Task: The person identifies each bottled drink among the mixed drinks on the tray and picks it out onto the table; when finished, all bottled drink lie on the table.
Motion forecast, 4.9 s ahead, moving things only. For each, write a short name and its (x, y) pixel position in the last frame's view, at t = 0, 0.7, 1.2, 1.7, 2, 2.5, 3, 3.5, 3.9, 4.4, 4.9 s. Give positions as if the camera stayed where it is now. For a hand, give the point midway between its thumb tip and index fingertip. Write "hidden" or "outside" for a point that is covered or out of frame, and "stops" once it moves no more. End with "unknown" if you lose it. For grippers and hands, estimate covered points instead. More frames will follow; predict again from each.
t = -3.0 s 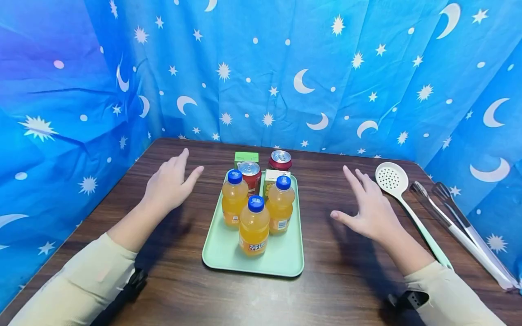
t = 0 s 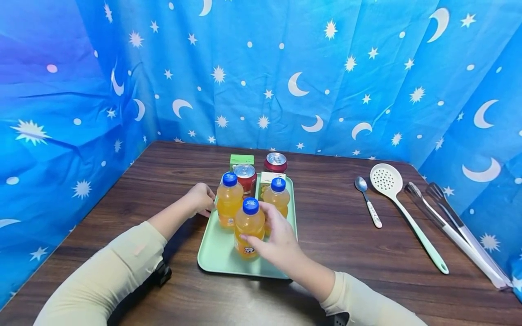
orange soda bottle with blue cap: (250, 231) (252, 231) (257, 233) (267, 238) (277, 237) (295, 228) (312, 210) (316, 193) (320, 181) (322, 172) (323, 170)
right hand: (251, 219) (254, 220) (260, 223) (269, 227) (281, 225) (301, 219) (318, 199) (322, 184) (326, 170) (328, 161) (330, 158)

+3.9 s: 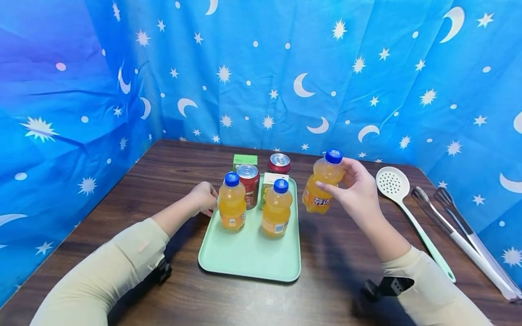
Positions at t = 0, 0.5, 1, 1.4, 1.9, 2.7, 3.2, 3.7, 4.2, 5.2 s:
orange soda bottle with blue cap: (323, 184) (326, 174) (327, 172) (329, 173) (329, 176) stops
right hand: (330, 172) (332, 163) (334, 160) (336, 161) (335, 164) (336, 165) (337, 167) (339, 165) (345, 170) (343, 186)

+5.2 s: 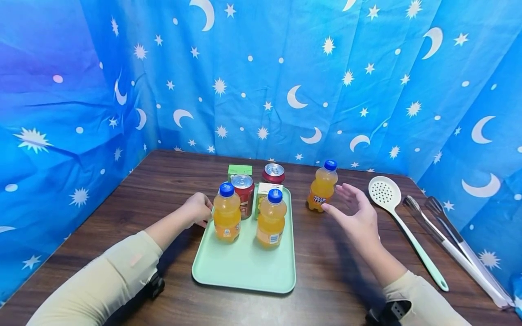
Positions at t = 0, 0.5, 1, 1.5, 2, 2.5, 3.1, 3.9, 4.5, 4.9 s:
orange soda bottle with blue cap: (271, 219) (271, 219) (271, 219) (271, 219) (271, 219) (271, 220) (272, 220) (271, 223) (281, 225) (290, 229)
right hand: (336, 195) (314, 204) (298, 209) (288, 211) (280, 210) (272, 210) (273, 208) (273, 212) (284, 215) (293, 219)

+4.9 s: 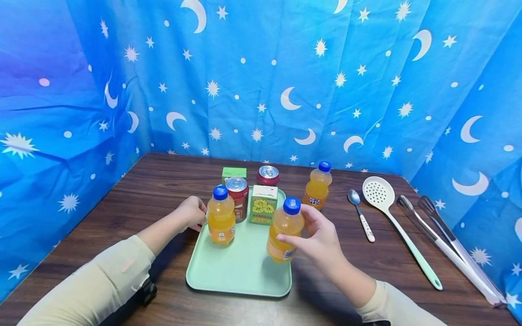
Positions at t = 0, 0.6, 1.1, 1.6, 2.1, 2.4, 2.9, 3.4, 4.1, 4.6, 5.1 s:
orange soda bottle with blue cap: (285, 231) (303, 230) (313, 224) (323, 216) stops
right hand: (288, 221) (306, 220) (318, 213) (327, 204) (329, 201) (328, 203) (326, 204) (327, 205) (329, 205) (337, 205) (343, 210)

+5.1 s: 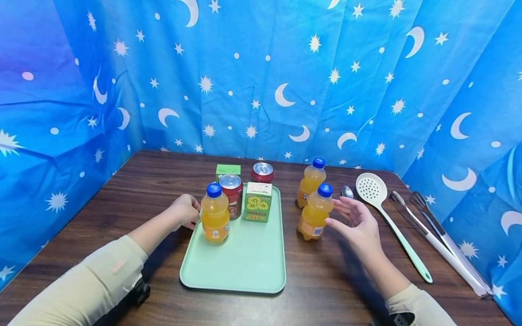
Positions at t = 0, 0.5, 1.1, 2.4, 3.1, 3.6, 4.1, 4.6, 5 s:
right hand: (337, 207) (339, 217) (339, 228) (314, 237) (305, 237) (299, 234) (291, 233) (286, 227) (282, 224)

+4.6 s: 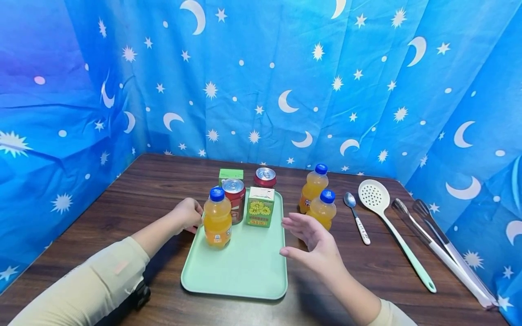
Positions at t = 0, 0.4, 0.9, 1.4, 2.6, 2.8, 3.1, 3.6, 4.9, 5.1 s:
right hand: (289, 232) (284, 228) (274, 226) (263, 224) (245, 214) (242, 214) (237, 214) (232, 212) (220, 209) (219, 209)

